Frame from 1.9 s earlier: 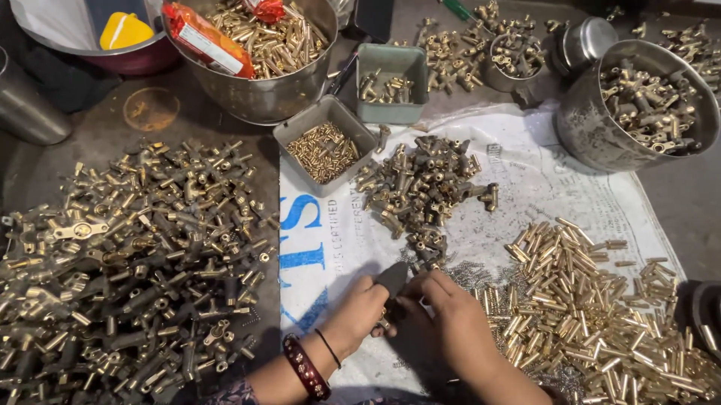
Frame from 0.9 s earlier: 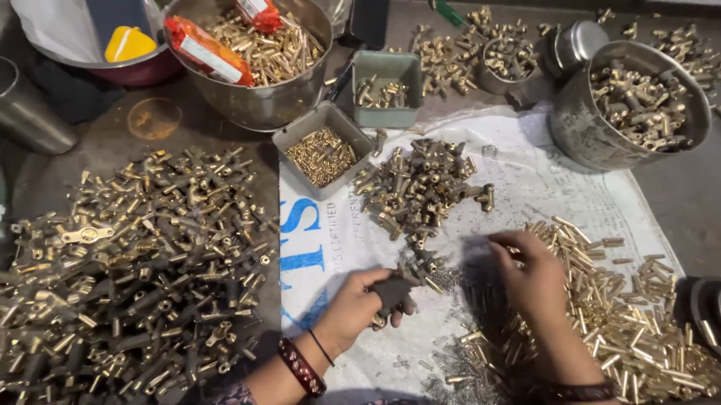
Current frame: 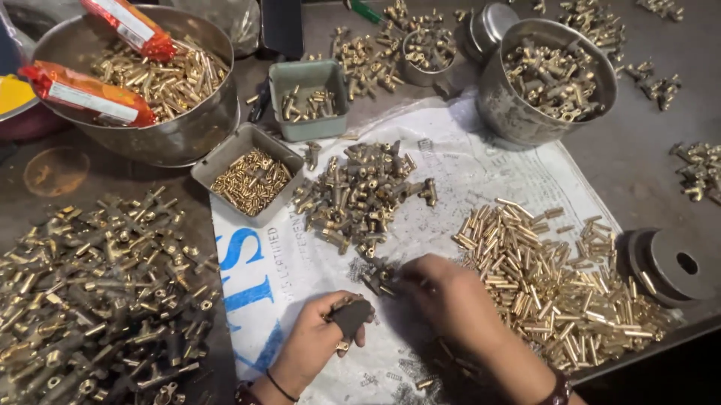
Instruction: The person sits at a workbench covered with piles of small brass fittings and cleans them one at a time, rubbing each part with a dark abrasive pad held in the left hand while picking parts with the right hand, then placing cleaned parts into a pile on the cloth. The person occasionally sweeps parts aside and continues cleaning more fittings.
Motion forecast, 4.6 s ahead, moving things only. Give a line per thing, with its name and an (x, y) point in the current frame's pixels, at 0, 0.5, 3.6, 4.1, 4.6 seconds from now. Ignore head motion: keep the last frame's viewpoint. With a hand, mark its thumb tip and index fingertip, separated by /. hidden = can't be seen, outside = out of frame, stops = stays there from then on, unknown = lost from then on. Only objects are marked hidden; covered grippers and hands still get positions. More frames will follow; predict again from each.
dark abrasive pad: (351, 317) (358, 324) (380, 319) stops
bunch of brass fittings: (345, 333) (351, 316) (370, 307) stops
left hand: (361, 309)/(372, 309) (368, 318)/(376, 312) (382, 319)/(392, 305) (379, 314)/(388, 304) (371, 318)/(387, 303)
right hand: (407, 288)/(404, 275) (370, 309)/(368, 292) unknown

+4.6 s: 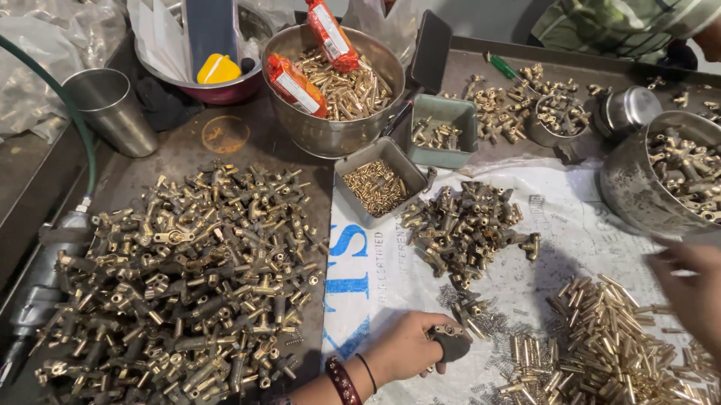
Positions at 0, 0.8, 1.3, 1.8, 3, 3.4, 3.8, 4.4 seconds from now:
dark abrasive pad: (453, 347) (447, 351) (452, 351) (449, 350) (471, 378) (465, 386) (442, 338) (434, 321)
bunch of brass fittings: (446, 332) (443, 336) (448, 336) (445, 335) (461, 359) (456, 365) (435, 368) (427, 364)
left hand: (450, 346)/(465, 337) (457, 346)/(466, 346) (457, 350)/(469, 347) (457, 348)/(466, 346) (469, 377)/(476, 358) (467, 372)/(474, 367) (456, 335)/(463, 360) (442, 319)/(454, 345)
right hand: (657, 265)/(657, 250) (521, 217)/(518, 210) unknown

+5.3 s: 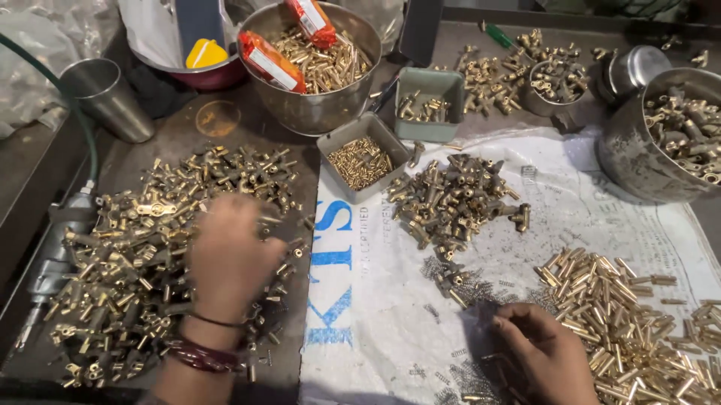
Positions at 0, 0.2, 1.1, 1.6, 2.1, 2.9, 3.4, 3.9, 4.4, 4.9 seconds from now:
dark abrasive pad: (280, 229) (240, 211) (415, 295) (432, 335) (434, 342) (442, 332) (444, 338) (433, 305) (439, 309) (430, 291)
brass T-shaped fitting: (453, 277) (453, 277) (418, 274) (427, 316) (430, 323) (440, 312) (447, 319) (431, 326) (433, 328) (432, 318)
left hand: (277, 241)/(272, 216) (247, 222)/(227, 189) (419, 296)/(424, 281) (431, 337)/(438, 322) (441, 338)/(447, 327) (444, 332)/(456, 321) (447, 338)/(452, 333) (441, 303)/(447, 331) (447, 302)/(449, 330) (422, 300)/(429, 307)
right hand: (500, 326)/(500, 317) (491, 299)/(493, 284) (462, 343)/(459, 325) (472, 354)/(470, 334) (459, 325)/(460, 317) (482, 312)/(473, 299) (465, 319)/(458, 308) (509, 300)/(504, 287) (472, 327)/(468, 310) (445, 323)/(448, 310)

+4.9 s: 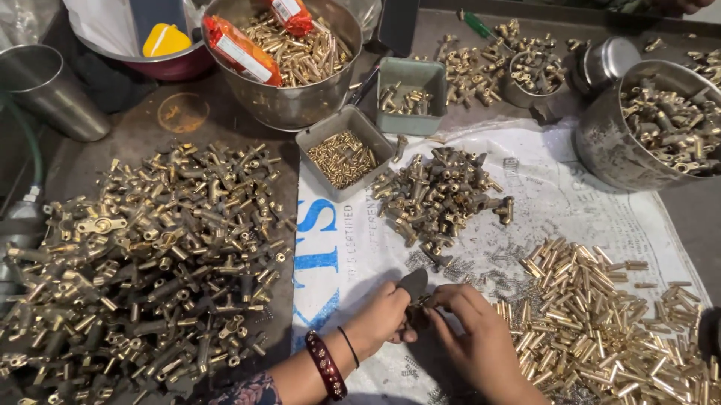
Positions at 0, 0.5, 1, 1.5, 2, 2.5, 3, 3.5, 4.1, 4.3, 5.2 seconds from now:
dark abrasive pad: (412, 283) (427, 316) (432, 325) (468, 344) (469, 346) (432, 325) (436, 327) (429, 322) (436, 333) stops
brass T-shaped fitting: (437, 258) (437, 255) (449, 277) (464, 301) (480, 327) (433, 308) (435, 310) (430, 306) (440, 316) (436, 314) (428, 312)
left hand: (405, 293)/(412, 299) (431, 311)/(424, 338) (442, 325)/(445, 305) (456, 342)/(457, 315) (469, 342)/(477, 317) (437, 322)/(433, 305) (435, 328)/(447, 320) (434, 323)/(438, 307) (431, 333)/(440, 326) (430, 330)/(443, 314) (433, 328)/(440, 325)
right hand: (432, 317)/(434, 304) (446, 272)/(451, 257) (488, 250)/(487, 240) (511, 258)/(514, 246) (491, 336)/(492, 326) (542, 243)/(549, 235) (526, 266)/(536, 250) (466, 296)/(463, 281) (461, 313)/(462, 293) (468, 301)/(470, 280) (444, 322)/(439, 305)

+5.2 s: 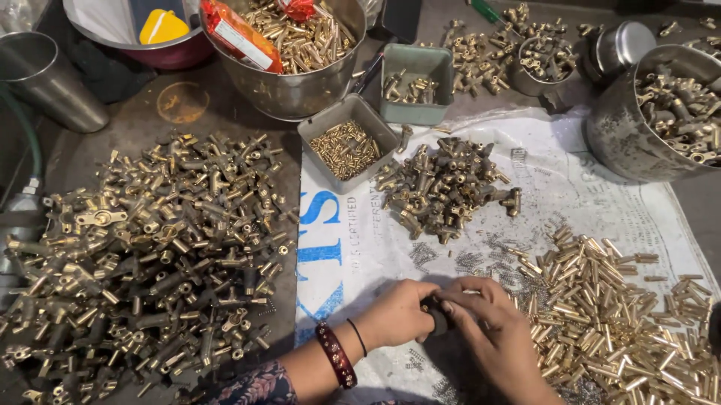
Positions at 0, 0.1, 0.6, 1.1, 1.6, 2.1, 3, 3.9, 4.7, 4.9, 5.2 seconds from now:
dark abrasive pad: (437, 320) (436, 316) (441, 312) (444, 317) (443, 317) (445, 324) (433, 292) (425, 278) (439, 297) (440, 302) (443, 307)
brass T-shaped fitting: (511, 201) (511, 201) (511, 201) (511, 201) (511, 201) (511, 201) (511, 201) (511, 201) (501, 217) (499, 214) (437, 289)
brass T-shaped fitting: (434, 301) (432, 300) (436, 297) (438, 300) (437, 301) (444, 306) (428, 317) (422, 306) hidden hidden hidden
left hand: (439, 318)/(445, 316) (435, 317)/(448, 311) (439, 315)/(455, 304) (445, 318)/(454, 306) (439, 320)/(454, 307) (445, 323)/(452, 313) (446, 285)/(448, 317) (428, 274)/(432, 291) (442, 292)/(451, 288) (449, 295)/(452, 291) (448, 303)/(457, 295)
right hand: (450, 312)/(444, 295) (452, 312)/(445, 291) (494, 313)/(490, 291) (534, 294)/(534, 272) (525, 255)/(535, 245) (472, 297)/(462, 292) (487, 239)/(489, 227) (436, 311)/(443, 297) (498, 227)/(500, 217) (491, 223)/(504, 212) (486, 255)/(484, 241)

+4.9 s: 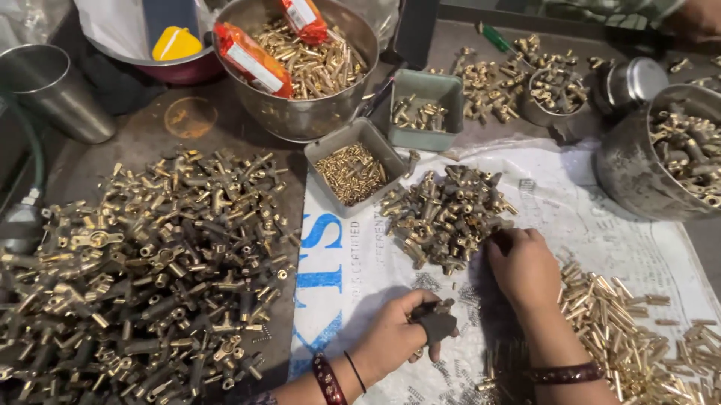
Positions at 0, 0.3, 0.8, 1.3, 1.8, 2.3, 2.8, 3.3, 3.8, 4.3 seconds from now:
dark abrasive pad: (437, 326) (439, 331) (435, 348) (348, 304) (431, 343) (452, 354) (427, 318) (404, 297) (414, 305) (421, 331)
brass T-shaped fitting: (499, 235) (434, 313) (429, 330) (342, 289) (429, 330) (448, 336) (439, 334) (430, 332) (420, 330) hidden
left hand: (446, 320)/(449, 314) (445, 327)/(455, 318) (443, 345)/(440, 333) (345, 311)/(361, 296) (427, 343)/(434, 339) (452, 353)/(458, 351) (431, 317)/(442, 324) (405, 292)/(420, 309) (419, 302)/(433, 325) (428, 326)/(443, 343)
right hand: (490, 243)/(503, 232) (485, 278)/(483, 262) (452, 334)/(459, 327) (537, 299)/(539, 281) (520, 308)/(517, 292) (476, 335)/(472, 318) (467, 314)/(461, 298) (456, 296)/(457, 283) (437, 339)/(443, 324) (484, 289)/(484, 278)

